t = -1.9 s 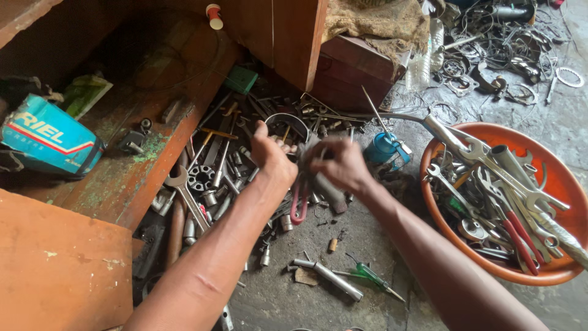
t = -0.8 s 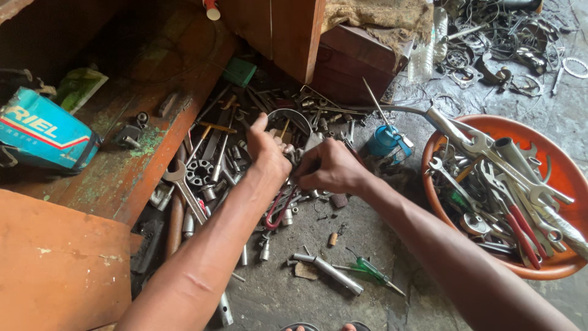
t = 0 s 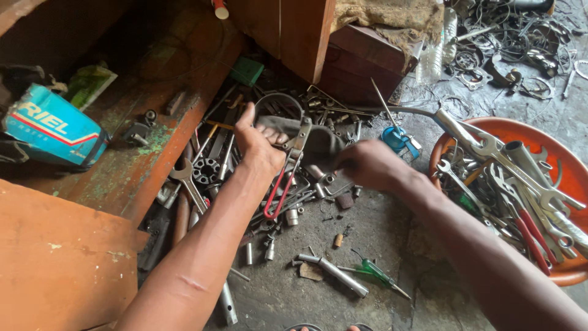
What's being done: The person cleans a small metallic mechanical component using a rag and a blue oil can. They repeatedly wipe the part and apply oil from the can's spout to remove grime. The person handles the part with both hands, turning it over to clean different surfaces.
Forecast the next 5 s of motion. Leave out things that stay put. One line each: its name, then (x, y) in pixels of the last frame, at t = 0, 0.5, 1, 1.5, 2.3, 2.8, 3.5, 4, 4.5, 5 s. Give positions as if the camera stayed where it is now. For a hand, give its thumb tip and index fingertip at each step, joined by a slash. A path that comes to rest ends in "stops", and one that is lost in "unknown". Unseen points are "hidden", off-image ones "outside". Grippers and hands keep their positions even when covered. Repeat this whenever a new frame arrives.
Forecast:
red-handled band filter wrench: (294, 153) (298, 153) (296, 163) (296, 159) (324, 165) (321, 156) (317, 153) (313, 157) (314, 158) (308, 148)
dark grey rag: (320, 143) (319, 158) (323, 182) (329, 172) (346, 179) (338, 172) (347, 169) (351, 185) (354, 158) (314, 178)
left hand: (246, 102)/(254, 129) (261, 124)/(302, 129) (305, 134)/(315, 140) (266, 113)/(302, 123) (286, 125)/(300, 113) (332, 148)/(284, 101) (292, 118)/(298, 133) (282, 122)/(301, 140) (299, 128)/(294, 140) (288, 123)/(290, 137)
right hand: (344, 165)/(324, 166) (313, 152)/(316, 134) (310, 153)/(307, 149) (342, 145)/(332, 141) (332, 188)/(342, 186) (326, 177)/(335, 172) (325, 177)/(340, 172) (348, 156)/(345, 161) (378, 117)/(375, 107) (308, 167)/(315, 159)

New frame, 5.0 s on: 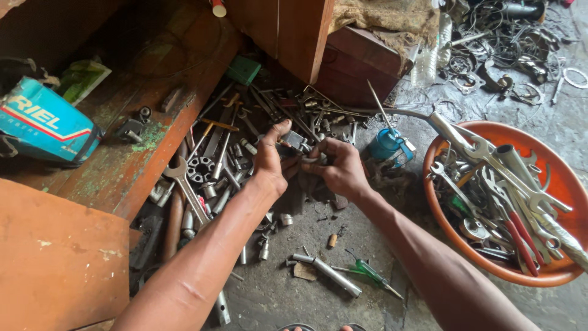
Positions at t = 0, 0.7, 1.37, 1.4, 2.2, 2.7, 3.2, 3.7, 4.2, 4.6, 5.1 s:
red-handled band filter wrench: (305, 149) (307, 150) (309, 145) (309, 145) (300, 144) (301, 150) (306, 145) (310, 145) (307, 153) (309, 164) (316, 166)
dark grey rag: (311, 179) (323, 177) (325, 166) (324, 166) (307, 166) (327, 175) (313, 166) (316, 171) (323, 185) (327, 191) (334, 188)
left hand: (286, 124)/(287, 138) (292, 127)/(301, 141) (296, 120)/(298, 130) (295, 119)/(297, 130) (287, 119)/(290, 132) (280, 116)/(279, 131) (288, 116)/(283, 130) (297, 120)/(286, 140) (290, 129)/(290, 148) (295, 135)/(300, 140) (304, 148)/(304, 147)
right hand: (305, 168)/(312, 160) (321, 144)/(326, 147) (323, 144)/(318, 136) (320, 147)/(316, 140) (309, 161)/(305, 151) (327, 148)/(323, 140) (317, 171)/(306, 164) (317, 166)/(313, 153) (315, 157)/(317, 156) (327, 164)/(318, 160) (334, 148)/(342, 148)

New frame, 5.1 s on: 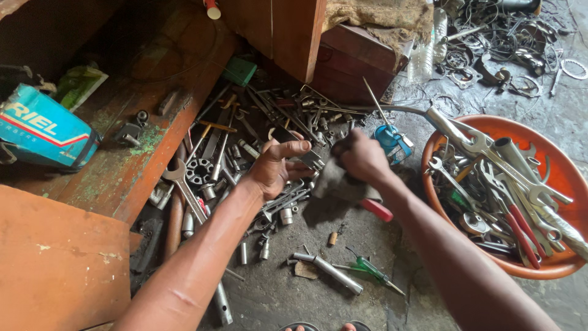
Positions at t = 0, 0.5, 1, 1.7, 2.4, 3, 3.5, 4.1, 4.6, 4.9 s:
red-handled band filter wrench: (316, 164) (324, 163) (305, 166) (340, 143) (549, 217) stops
dark grey rag: (334, 186) (332, 196) (391, 151) (337, 205) (397, 177) (350, 165) (334, 153) (332, 160) (346, 165) (358, 169)
flat-handled holder tool with perforated disc: (199, 171) (199, 171) (199, 171) (199, 171) (199, 171) (208, 149) (214, 134) (220, 130) (215, 140) (229, 162)
left hand: (304, 147)/(304, 145) (315, 155)/(303, 135) (291, 143)/(274, 135) (361, 146)/(327, 82) (315, 157)/(308, 150) (231, 169)/(224, 164) (214, 162)/(209, 156) (213, 163)/(205, 157) (210, 174)/(204, 165) (229, 147)/(223, 139)
right hand: (334, 147)/(342, 146) (325, 164)/(320, 158) (392, 127)/(397, 124) (325, 179)/(326, 174) (411, 154)/(410, 153) (341, 169)/(342, 153) (329, 157)/(330, 146) (327, 160)/(327, 150) (340, 166)/(341, 155) (348, 156)/(354, 151)

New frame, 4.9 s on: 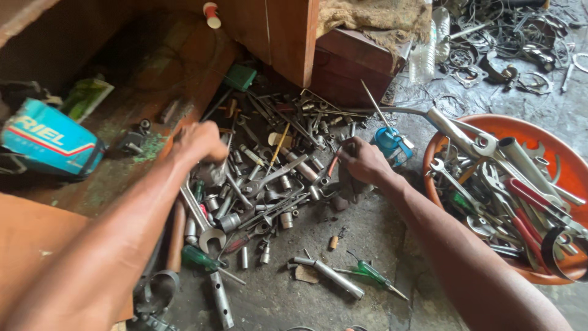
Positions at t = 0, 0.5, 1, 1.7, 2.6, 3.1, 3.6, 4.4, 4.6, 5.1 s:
dark grey rag: (350, 165) (365, 152) (304, 160) (310, 170) (327, 175) (343, 166) (319, 169) (305, 117) (318, 84) (336, 140)
flat-handled holder tool with perforated disc: (211, 172) (279, 169) (289, 171) (292, 171) (279, 159) (263, 160) (295, 155) (295, 152) (303, 133) (261, 140)
left hand: (215, 153)/(208, 146) (255, 163)/(250, 147) (283, 159)/(278, 127) (282, 161)/(278, 127) (265, 155)/(256, 134) (238, 162)/(219, 143) (303, 161)/(315, 138) (303, 131)/(301, 159) (302, 134)/(300, 161) (237, 110)/(267, 120)
right hand: (338, 153)/(345, 147) (363, 127)/(357, 123) (300, 171)/(282, 142) (294, 179)/(296, 158) (327, 156)/(329, 167) (347, 157)/(342, 158) (309, 152)/(315, 151) (301, 104)/(308, 107) (332, 83)/(322, 78) (345, 101)/(327, 133)

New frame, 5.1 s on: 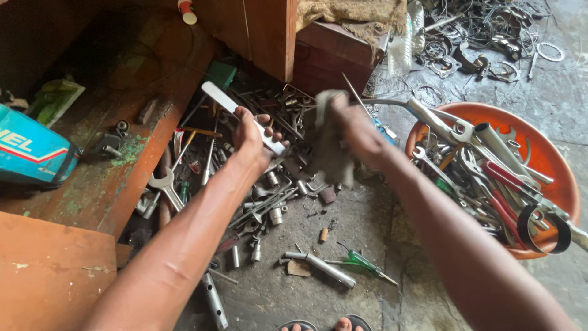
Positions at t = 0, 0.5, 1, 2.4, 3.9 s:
dark grey rag: (331, 138) (289, 159) (314, 177) (332, 133) (337, 136)
flat-handled holder tool with perforated disc: (262, 134) (235, 121) (263, 114) (312, 156) (309, 153)
left hand: (237, 109)/(266, 120) (251, 114)/(257, 126) (283, 109)/(281, 129) (297, 170)/(292, 170) (295, 182)/(299, 178)
right hand: (340, 102)/(323, 132) (291, 163)/(297, 143) (301, 141)/(309, 142) (331, 120)/(329, 131) (352, 113)/(331, 127)

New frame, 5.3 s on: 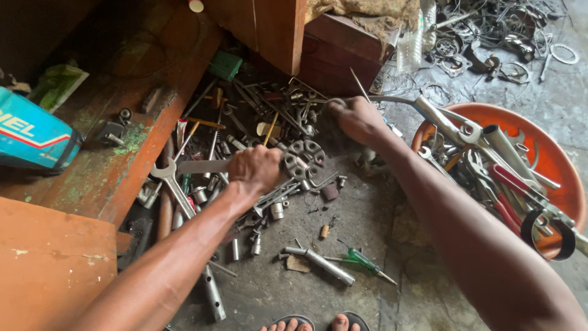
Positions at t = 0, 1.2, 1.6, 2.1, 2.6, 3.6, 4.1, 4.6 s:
dark grey rag: (336, 127) (332, 133) (306, 155) (305, 138) (348, 151) (312, 141) (299, 152) (308, 153)
flat-handled holder tool with perforated disc: (301, 160) (310, 168) (312, 176) (300, 157) (303, 148) (294, 159) (290, 157) (300, 171)
left hand: (267, 155)/(265, 173) (274, 158)/(271, 177) (269, 163)/(284, 145) (289, 174)/(298, 171) (281, 169)/(288, 164) (275, 165)/(274, 165) (287, 175)/(286, 171) (291, 188)/(293, 185)
right hand: (333, 103)/(331, 121) (332, 112)/(325, 118) (301, 157)/(298, 148) (302, 148)/(314, 136) (346, 147)/(344, 128) (322, 141)/(317, 140) (293, 150)/(290, 150) (307, 155)/(304, 144)

